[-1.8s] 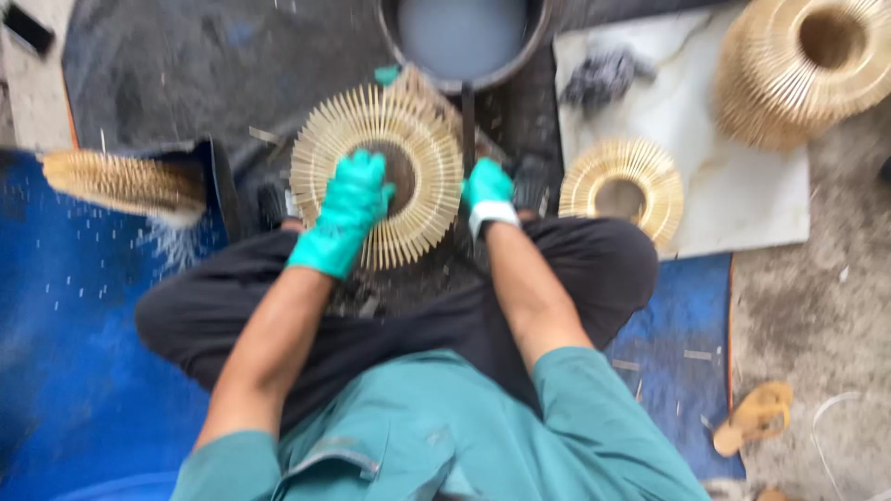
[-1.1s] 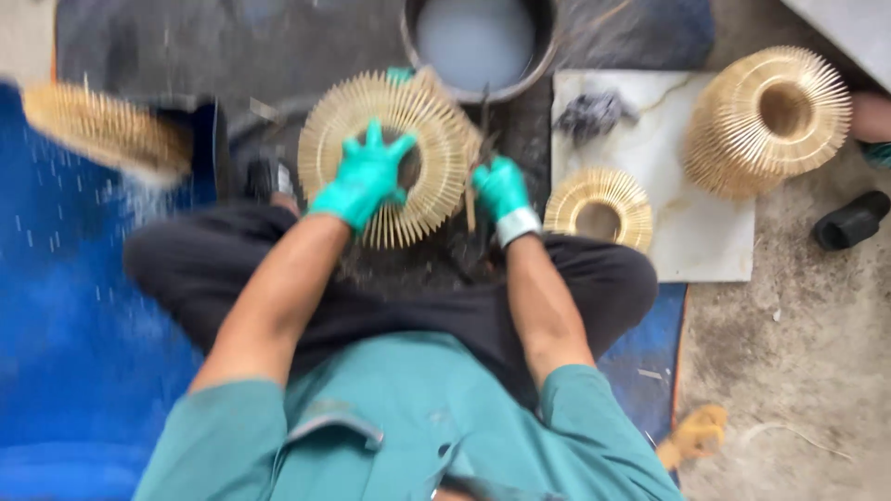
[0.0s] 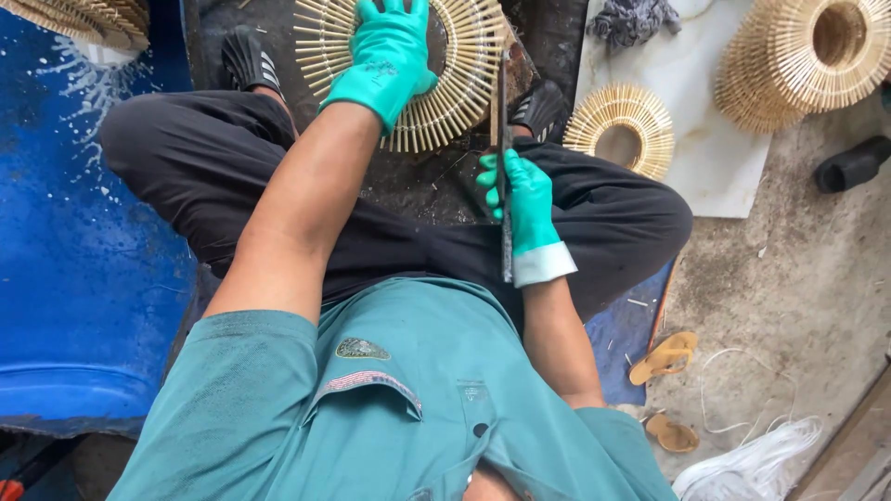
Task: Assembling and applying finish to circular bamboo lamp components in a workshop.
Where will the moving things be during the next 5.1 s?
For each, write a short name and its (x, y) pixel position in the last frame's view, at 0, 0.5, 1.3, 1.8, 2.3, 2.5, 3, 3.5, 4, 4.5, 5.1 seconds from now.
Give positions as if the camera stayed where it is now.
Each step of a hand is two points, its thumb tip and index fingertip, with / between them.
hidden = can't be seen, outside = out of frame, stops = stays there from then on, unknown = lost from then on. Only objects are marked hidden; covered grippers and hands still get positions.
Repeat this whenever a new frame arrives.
long dark metal bar: (504, 164) (511, 158) (504, 156) (513, 152) (515, 149) (511, 152) (509, 154) (516, 153) (511, 153) (517, 153) (519, 151)
round turntable with wooden hub: (409, 50) (408, 49) (404, 44) (411, 35) (412, 36) (409, 34) (414, 34) stops
left hand: (426, 84)/outside (414, 87)/outside (409, 89)/(430, 7) (423, 74)/outside (415, 73)/outside (418, 72)/outside (417, 73)/outside (426, 67)/outside (416, 64)/outside (420, 69)/(424, 1) (421, 74)/(433, 11)
right hand: (510, 151)/(489, 161) (519, 145)/(497, 153) (511, 142)/(490, 155) (521, 138)/(497, 146) (522, 135)/(499, 146) (518, 139)/(496, 151) (517, 137)/(495, 148) (527, 135)/(503, 145) (515, 139)/(495, 153) (528, 137)/(503, 147) (529, 136)/(506, 146)

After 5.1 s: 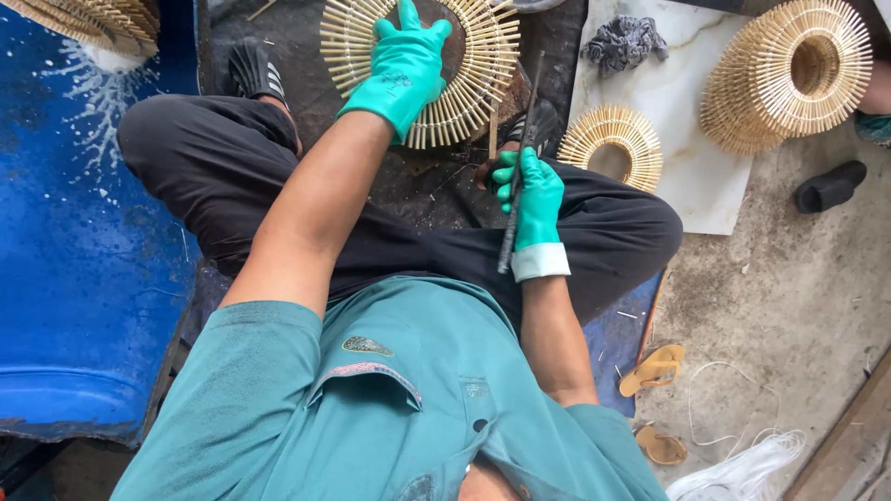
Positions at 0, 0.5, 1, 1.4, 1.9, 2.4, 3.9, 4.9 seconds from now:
spoked bamboo ring: (420, 46) (420, 47) (423, 54) (422, 54) (418, 56) (417, 59) (422, 60) (422, 65)
long dark metal bar: (521, 163) (521, 165) (527, 164) (528, 188) (521, 186) (511, 194) (515, 180) (521, 177)
round turntable with wooden hub: (427, 46) (425, 47) (430, 54) (428, 55) (424, 57) (423, 59) (429, 61) (428, 64)
left hand: (428, 84)/(444, 24) (436, 88)/(443, 29) (424, 95)/(441, 32) (425, 86)/(438, 26) (427, 88)/(436, 30) (426, 81)/(433, 25) (435, 90)/(426, 20) (426, 93)/(436, 35)
right hand: (531, 150)/(509, 157) (528, 150)/(505, 163) (538, 150)/(514, 160) (534, 175)/(511, 186) (524, 174)/(506, 184) (517, 181)/(496, 188) (522, 164)/(497, 175) (530, 161)/(507, 172)

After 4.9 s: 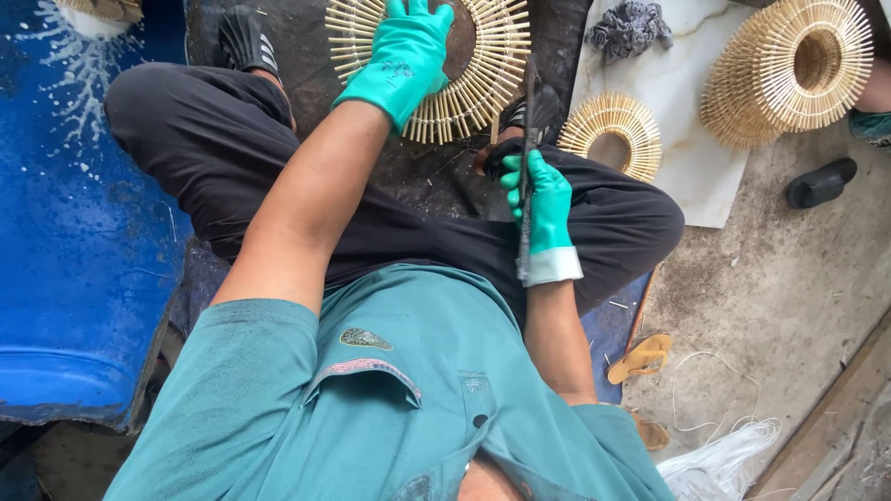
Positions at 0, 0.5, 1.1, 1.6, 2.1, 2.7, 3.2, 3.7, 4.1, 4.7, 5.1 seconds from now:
left hand: (430, 73)/(444, 10) (431, 72)/(446, 12) (431, 77)/(457, 26) (429, 64)/(455, 39) (410, 72)/(455, 49) (408, 71)/(451, 49) (409, 72)/(449, 51) (407, 71)/(449, 49) (421, 74)/(445, 36) (447, 70)/outside (442, 74)/(446, 4)

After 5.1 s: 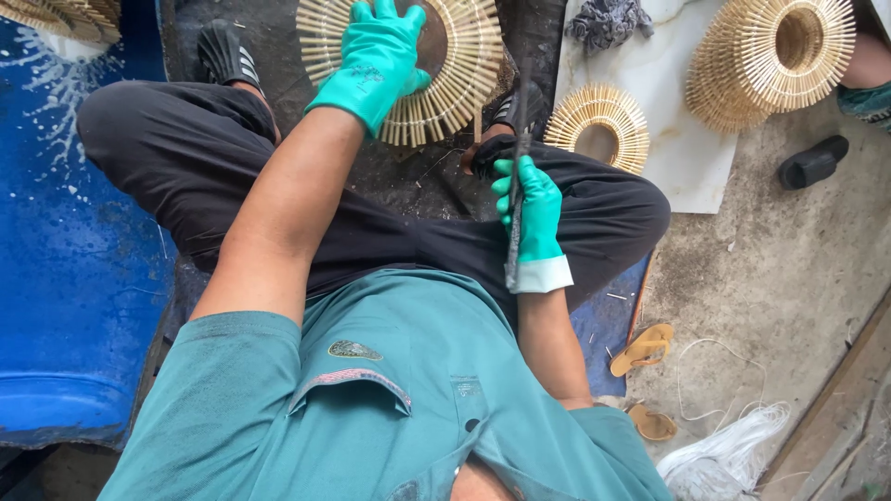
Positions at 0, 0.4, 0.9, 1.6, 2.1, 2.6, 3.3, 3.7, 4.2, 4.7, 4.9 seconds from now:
long dark metal bar: (519, 174) (503, 171) (500, 179) (504, 171) (505, 165) (508, 162) (505, 164) (507, 163) (509, 160) (513, 155) (513, 151)
round turntable with wooden hub: (406, 43) (405, 39) (400, 38) (400, 35) (400, 40) (401, 40) (396, 37) (398, 34) (404, 26) stops
left hand: (420, 76)/(417, 5) (422, 73)/(413, 9) (426, 66)/outside (424, 66)/outside (413, 69)/outside (399, 68)/(408, 5) (399, 77)/(412, 7) (403, 77)/(417, 16) (402, 74)/outside (399, 72)/outside (394, 71)/outside
right hand: (527, 158)/(502, 166) (513, 157)/(487, 165) (506, 163)/(483, 172) (514, 157)/(488, 162) (512, 148)/(489, 159) (517, 144)/(493, 153) (511, 145)/(489, 157) (513, 144)/(491, 157) (515, 138)/(491, 148) (523, 136)/(500, 144) (523, 134)/(498, 142)

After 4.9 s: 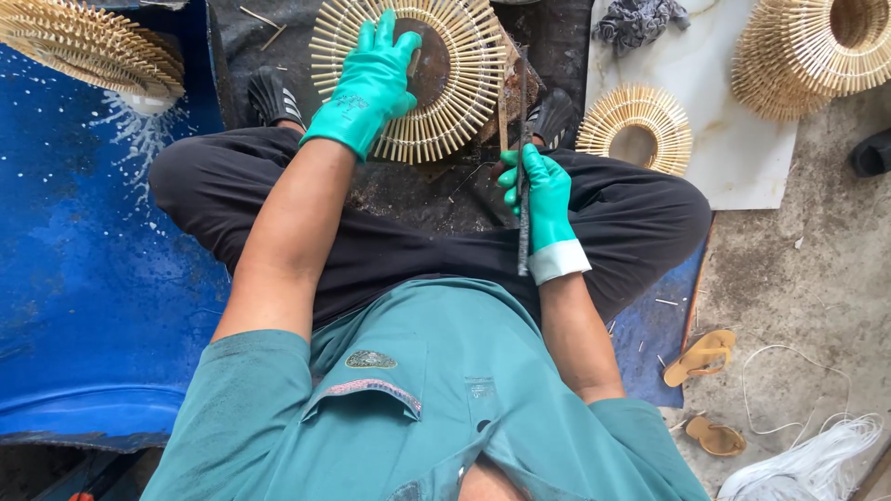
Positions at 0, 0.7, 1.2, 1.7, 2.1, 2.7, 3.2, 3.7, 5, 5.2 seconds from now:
spoked bamboo ring: (408, 68) (416, 68) (410, 45) (664, 43) (695, 172) (660, 177) stops
long dark metal bar: (523, 164) (583, 3) outside outside outside (644, 3) (600, 30) (568, 38) (618, 134) (656, 152)
spoked bamboo ring: hidden hidden hidden hidden hidden hidden (81, 66) hidden (488, 81) (468, 46)
round turntable with wooden hub: (411, 64) (484, 103) stops
left hand: (407, 105)/(414, 38) (356, 81)/(354, 71) (338, 71)/(337, 56) (561, 53)/(566, 35) (635, 154)/(639, 145) outside (138, 93)/(81, 96) unknown
right hand: (531, 146)/(508, 157) (513, 43)/(526, 18) (504, 12)/outside outside outside outside (598, 15)/outside (565, 25)/outside (617, 113)/(609, 108) (666, 136)/(666, 111)

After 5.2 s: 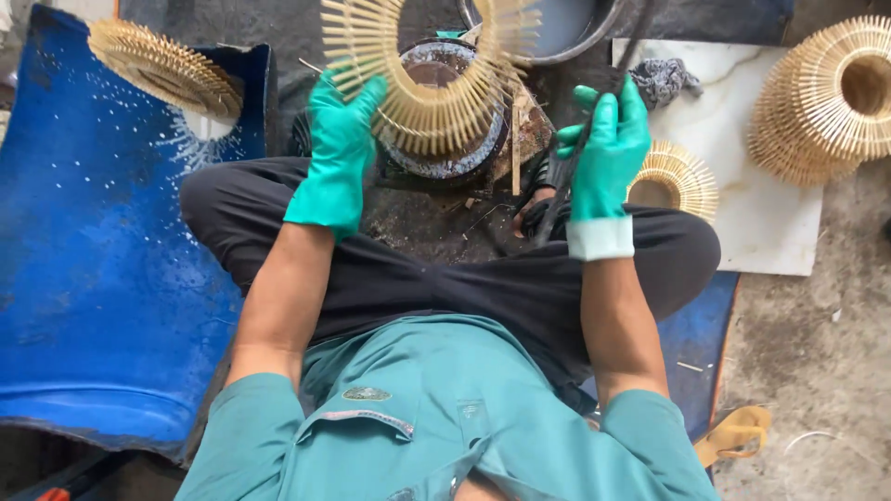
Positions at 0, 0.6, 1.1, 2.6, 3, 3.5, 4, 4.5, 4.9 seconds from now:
long dark metal bar: (596, 118) (511, 179) (506, 183) (511, 186) (492, 170) (504, 177) (495, 177) (509, 208) (491, 174)
spoked bamboo ring: (429, 42) (438, 55) (439, 51) (427, 51) (433, 59) (427, 55) (448, 68) (436, 61) (457, 66)
left hand: (379, 81)/(368, 62) (386, 74)/(378, 52) (387, 71)/(378, 47) (376, 69)/(361, 44) (397, 80)/(382, 52) (373, 71)/(361, 49) (392, 83)/(381, 62) (378, 75)/(365, 53) (394, 78)/(380, 49)
right hand: (599, 100)/(600, 82) (499, 158)/(484, 129) (490, 161)/(475, 133) (495, 158)/(483, 128) (494, 157)/(475, 130) (498, 153)/(486, 122) (496, 154)/(478, 128) stops

